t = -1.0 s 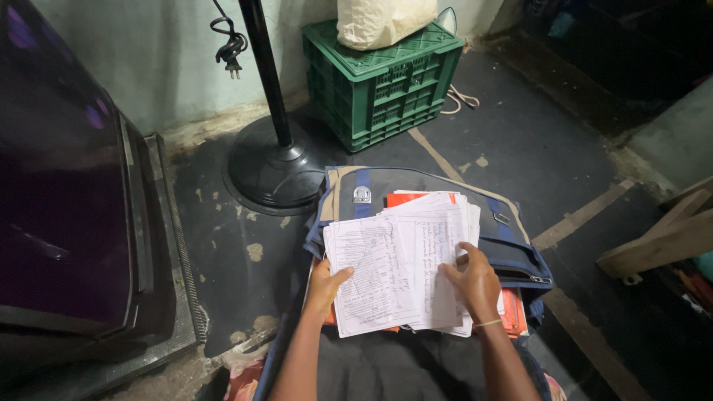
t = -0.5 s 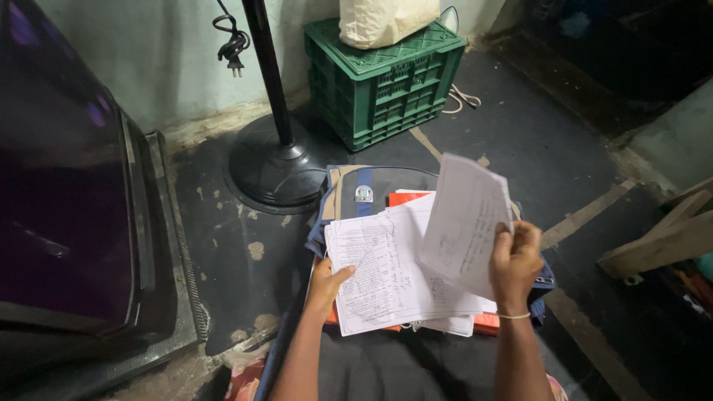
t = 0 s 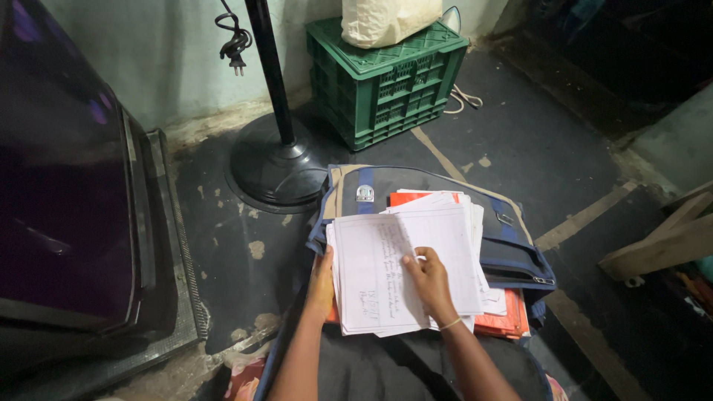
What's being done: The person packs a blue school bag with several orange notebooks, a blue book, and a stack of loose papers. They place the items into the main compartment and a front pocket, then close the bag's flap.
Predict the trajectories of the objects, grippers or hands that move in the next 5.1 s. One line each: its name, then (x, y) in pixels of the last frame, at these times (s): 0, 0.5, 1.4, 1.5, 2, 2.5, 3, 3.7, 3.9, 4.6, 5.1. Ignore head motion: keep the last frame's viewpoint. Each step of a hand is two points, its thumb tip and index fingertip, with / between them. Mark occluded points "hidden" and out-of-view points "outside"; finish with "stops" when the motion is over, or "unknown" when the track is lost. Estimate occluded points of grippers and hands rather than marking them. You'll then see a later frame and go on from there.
folded handwritten paper sheet: (374, 273) (371, 274) (372, 277) (371, 276) (365, 253) stops
bundle of folded white papers: (446, 247) (446, 247) (439, 264) (451, 254) (441, 252) (433, 245) (435, 241) (445, 217) (475, 256) (429, 255) (417, 259)
left hand: (332, 253)/(337, 246) (351, 267)/(351, 257) (351, 268)/(351, 256) (351, 266)/(350, 256) (371, 257)/(363, 243) (392, 280)/(402, 269) (396, 283)/(405, 269) (376, 271)/(387, 249) (378, 269)/(391, 247) (342, 247)/(340, 241) (337, 246)/(343, 236)
right hand: (405, 258)/(409, 256) (443, 248)/(458, 232) (466, 246)/(477, 234) (485, 238)/(495, 228) (478, 237)/(477, 233) (459, 240)/(446, 239) (447, 246)/(428, 243) (484, 244)/(427, 233) (485, 245)/(427, 235) (478, 252)/(456, 246) (473, 248)/(467, 244)

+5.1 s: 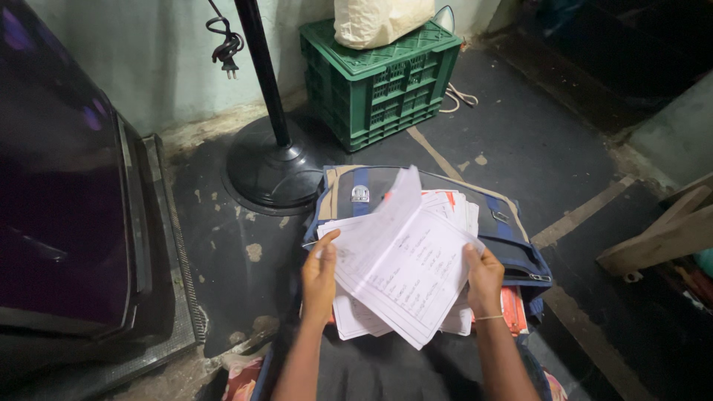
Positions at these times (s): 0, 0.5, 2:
bundle of folded white papers: (401, 258) (412, 253) (476, 257)
left hand: (331, 246)/(338, 236) (327, 250)/(345, 245) (374, 269)/(343, 235)
right hand: (469, 246)/(463, 242) (500, 239)/(490, 232) (515, 247)/(514, 235)

